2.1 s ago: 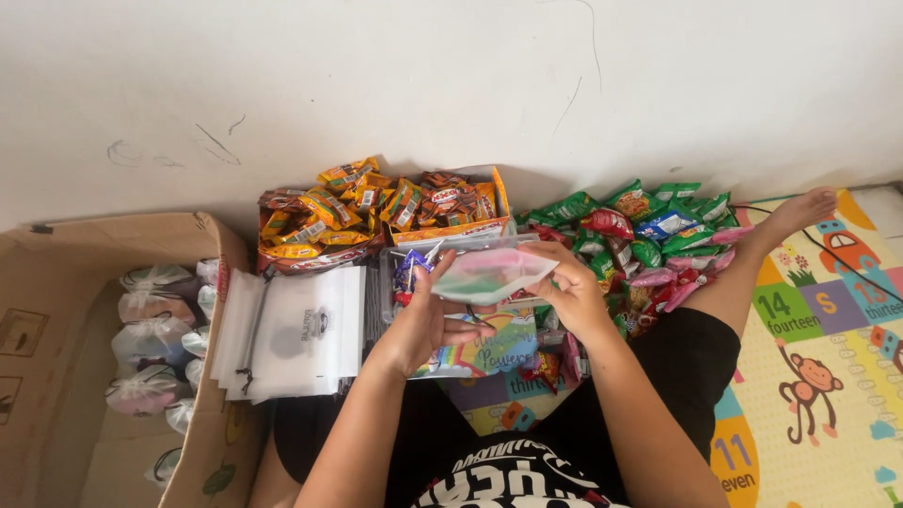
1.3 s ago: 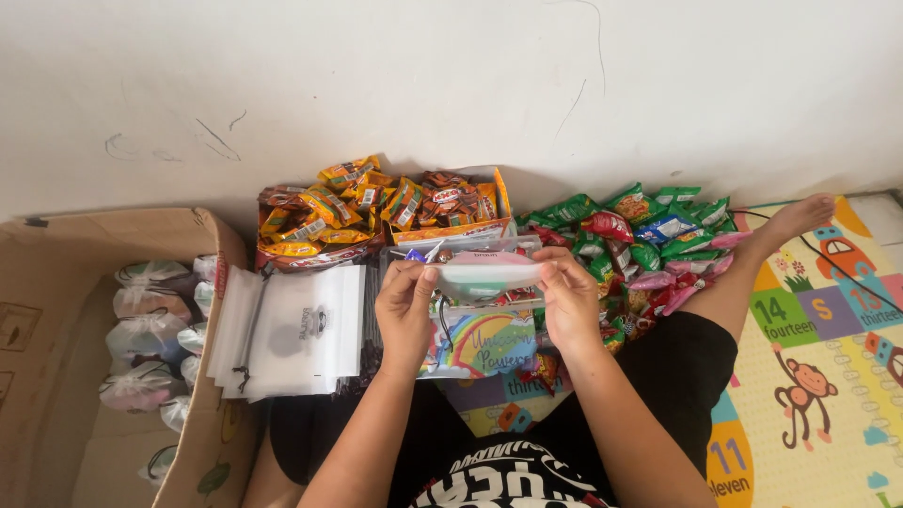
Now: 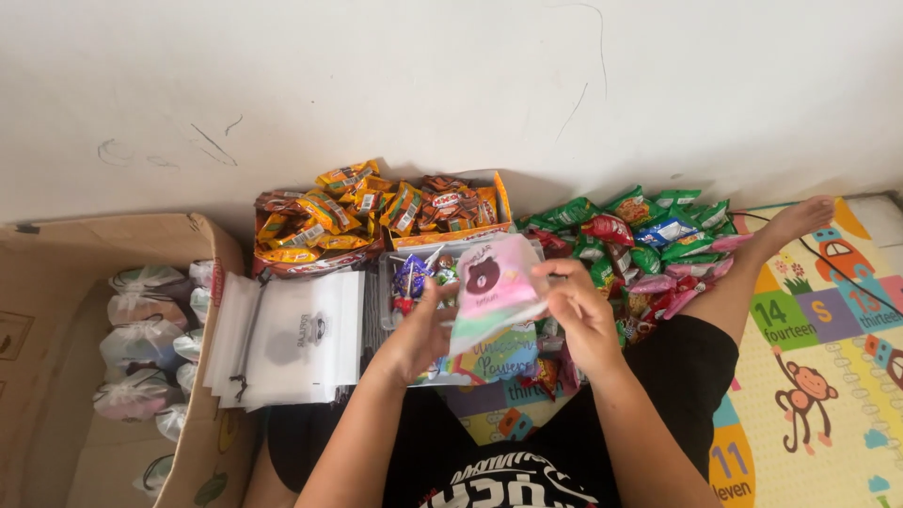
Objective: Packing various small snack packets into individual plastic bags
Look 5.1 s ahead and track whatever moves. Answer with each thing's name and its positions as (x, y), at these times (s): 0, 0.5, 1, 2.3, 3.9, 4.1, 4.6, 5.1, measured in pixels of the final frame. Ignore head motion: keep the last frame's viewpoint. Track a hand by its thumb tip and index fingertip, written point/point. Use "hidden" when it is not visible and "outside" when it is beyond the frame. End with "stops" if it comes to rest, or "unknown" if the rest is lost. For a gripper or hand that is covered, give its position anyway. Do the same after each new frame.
frosted bear pouch with pink and green snacks: (495, 288) (458, 287) (356, 289) (57, 444) hidden (131, 428) stops
left hand: (427, 274)/(465, 285) (482, 308)/(432, 258) (401, 316)/(339, 270) (76, 468)/(47, 441) (124, 284)/(71, 275) (428, 279)/(406, 246) (500, 302)/(503, 281) (497, 302)/(502, 283)
right hand: (554, 290)/(544, 304) (499, 319)/(524, 283) (507, 303)/(512, 283) (497, 329)/(492, 323) (498, 326)/(492, 323) (498, 326)/(493, 322) (515, 333)/(508, 325) (592, 231)/(611, 201)

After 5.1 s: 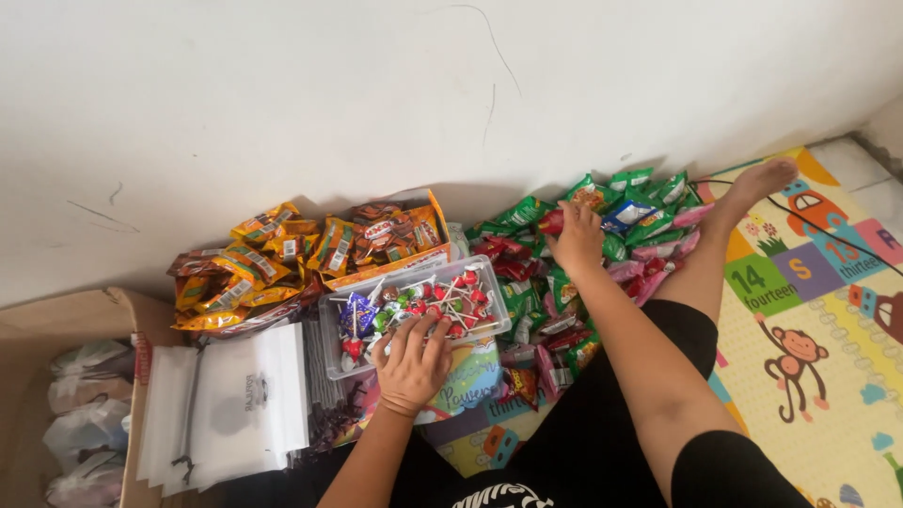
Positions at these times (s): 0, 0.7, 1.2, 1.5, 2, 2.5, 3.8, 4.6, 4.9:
red Garuda Rosta snack packet: (555, 222) (570, 240) (446, 273) (391, 282) stops
red Hello Panda snack packet: hidden hidden hidden hidden hidden hidden (416, 311) (394, 331) (385, 328)
left hand: (446, 341)/(448, 320) (446, 340)/(444, 319) (437, 342)/(438, 321) (431, 338)/(418, 313) (437, 335)/(419, 301) (434, 333)/(422, 299) (427, 349)/(387, 309) (400, 340)/(368, 319) (403, 340)/(398, 323)
right hand: (548, 237)/(562, 204) (601, 227)/(583, 228) (426, 289)/(445, 260) (391, 300)/(416, 254) (546, 248)/(555, 240) (565, 280)/(576, 260) (471, 317)/(473, 305) (428, 323)/(435, 313) (418, 320)/(421, 295)

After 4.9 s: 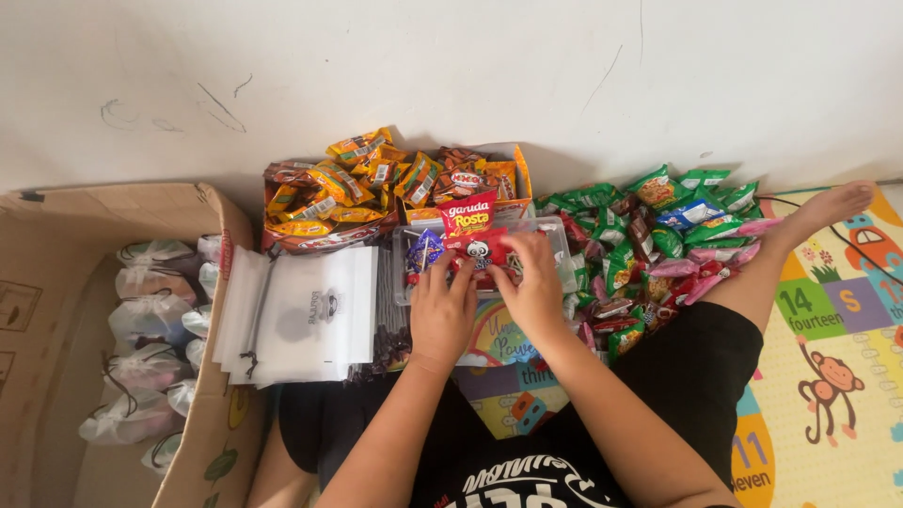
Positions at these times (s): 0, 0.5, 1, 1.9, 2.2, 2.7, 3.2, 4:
small yellow-orange snack packet: hidden hidden hidden (500, 268) (515, 266) (489, 272) (483, 273) (486, 282)
left hand: (473, 280)/(472, 262) (384, 271)/(364, 246) (304, 236)/(309, 226) (485, 310)/(490, 284) (479, 303)/(470, 267) (464, 275)/(471, 258) (474, 280)/(471, 262) (399, 294)/(349, 279)
right hand: (489, 264)/(500, 239) (496, 281)/(495, 268) (492, 291)/(488, 278) (521, 273)/(522, 261) (499, 291)/(520, 251) (496, 281)/(495, 261) (499, 279)/(498, 267) (495, 287)/(499, 267)

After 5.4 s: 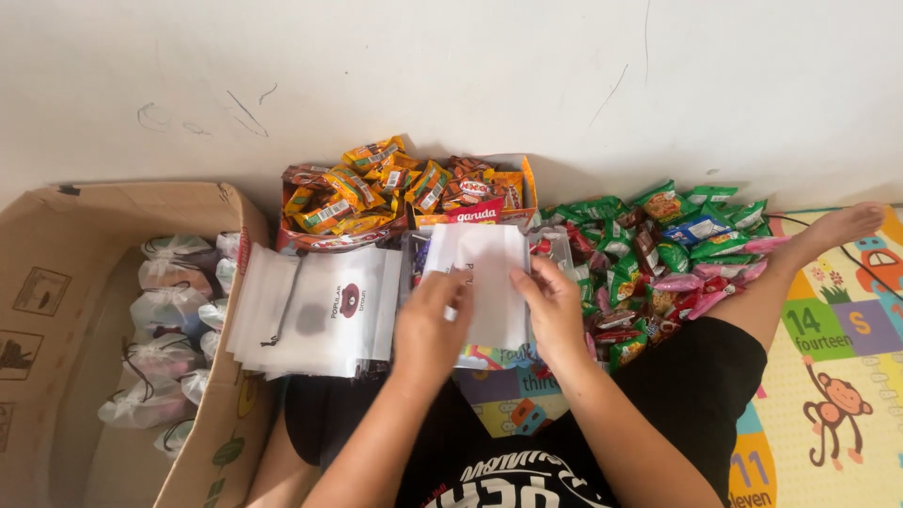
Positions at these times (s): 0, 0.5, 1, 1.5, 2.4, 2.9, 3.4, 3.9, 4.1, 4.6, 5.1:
red Garuda Rosta snack packet: (477, 216) (477, 216) (477, 216) (477, 216) (533, 212) (546, 266) (495, 264) (494, 242) (488, 238) (481, 274) (395, 225)
frosted drawstring pouch with bear logo: (477, 282) (449, 272) (441, 269) (454, 267) (437, 274) (445, 276) (460, 264) (499, 262) (518, 267) (520, 289) (439, 221)
left hand: (467, 290)/(473, 278) (488, 284)/(487, 278) (489, 292)/(467, 286) (434, 283)/(433, 276) (466, 285)/(463, 255) (486, 292)/(483, 241) (511, 302)/(527, 260) (555, 340)/(587, 306) (523, 304)/(525, 262) (496, 316)/(481, 271) (432, 247)/(416, 232)
right hand: (509, 270)/(511, 255) (496, 290)/(494, 266) (487, 296)/(476, 282) (522, 270)/(509, 275) (544, 222)/(570, 203) (558, 274)/(588, 234) (530, 288)/(521, 279) (537, 294)/(525, 281) (541, 289)/(531, 274) (550, 278)/(543, 260) (563, 248)/(556, 232)

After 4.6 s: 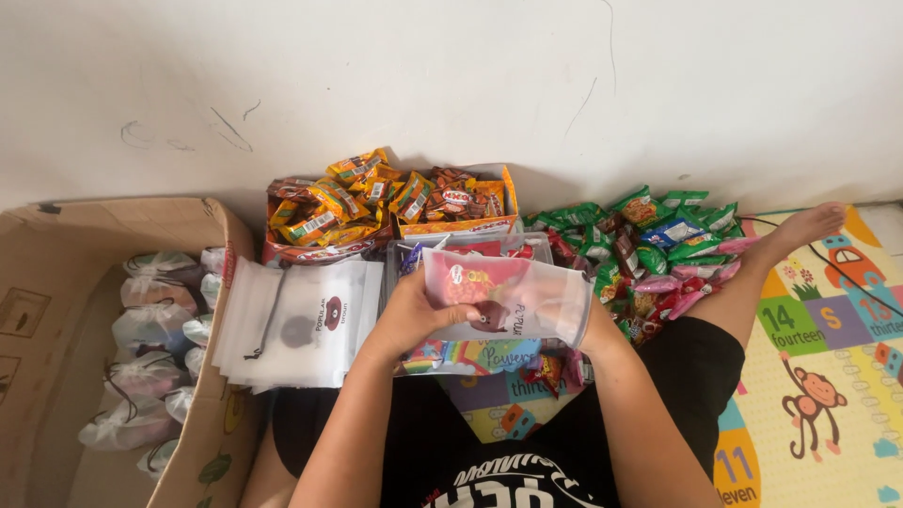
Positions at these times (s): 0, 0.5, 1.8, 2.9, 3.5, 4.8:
red Garuda Rosta snack packet: (466, 282) (382, 238) (426, 246) (434, 249) (438, 248) (436, 239)
frosted drawstring pouch with bear logo: (504, 296) (424, 233) (463, 248) (472, 254) stops
left hand: (482, 323)/(466, 281) (418, 259)/(402, 244) (453, 266)/(445, 259) (461, 279)/(452, 251) (461, 302)/(448, 255) (464, 295)/(442, 240)
right hand: (533, 285)/(526, 268) (544, 256)/(537, 241) (537, 246)/(533, 233) (498, 263)/(514, 241) (492, 278)/(508, 266) (525, 209)/(497, 226)

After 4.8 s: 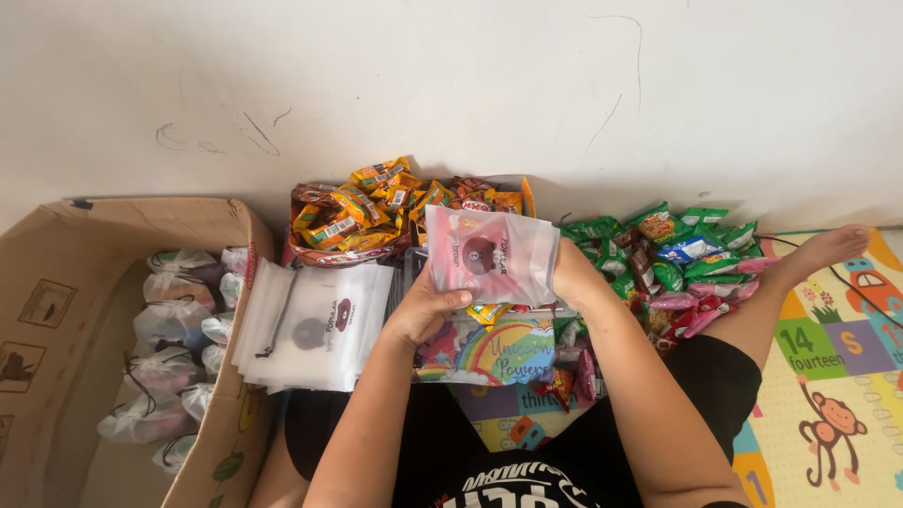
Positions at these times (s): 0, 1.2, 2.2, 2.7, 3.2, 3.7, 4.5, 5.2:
red Garuda Rosta snack packet: (454, 244) (454, 246) (409, 234) (431, 241) (435, 239) (430, 238) (413, 234) (416, 235)
red Hello Panda snack packet: (483, 265) (478, 276) (440, 260) (455, 270) (459, 271) (453, 269) (437, 266) (439, 266)
small yellow-orange snack packet: (488, 312) (488, 312) (541, 264) (561, 228) (508, 260) (479, 255) (463, 251) (464, 251)
frosted drawstring pouch with bear logo: (490, 255) (491, 262) (452, 227) (468, 243) (472, 250) (465, 249) (454, 235) (455, 236)
left hand: (479, 301)/(458, 245) (470, 271)/(463, 257) (429, 243)/(427, 240) (450, 255)/(448, 246) (453, 259)/(452, 249) (450, 255)/(448, 246) (424, 241)/(425, 240) (427, 242)/(428, 240)
right hand: (544, 217)/(514, 234) (519, 250)/(514, 246) (526, 265)/(538, 240) (563, 230)/(588, 210) (524, 264)/(521, 255) (515, 261)/(511, 252) (521, 294)/(530, 291) (544, 243)/(548, 233)

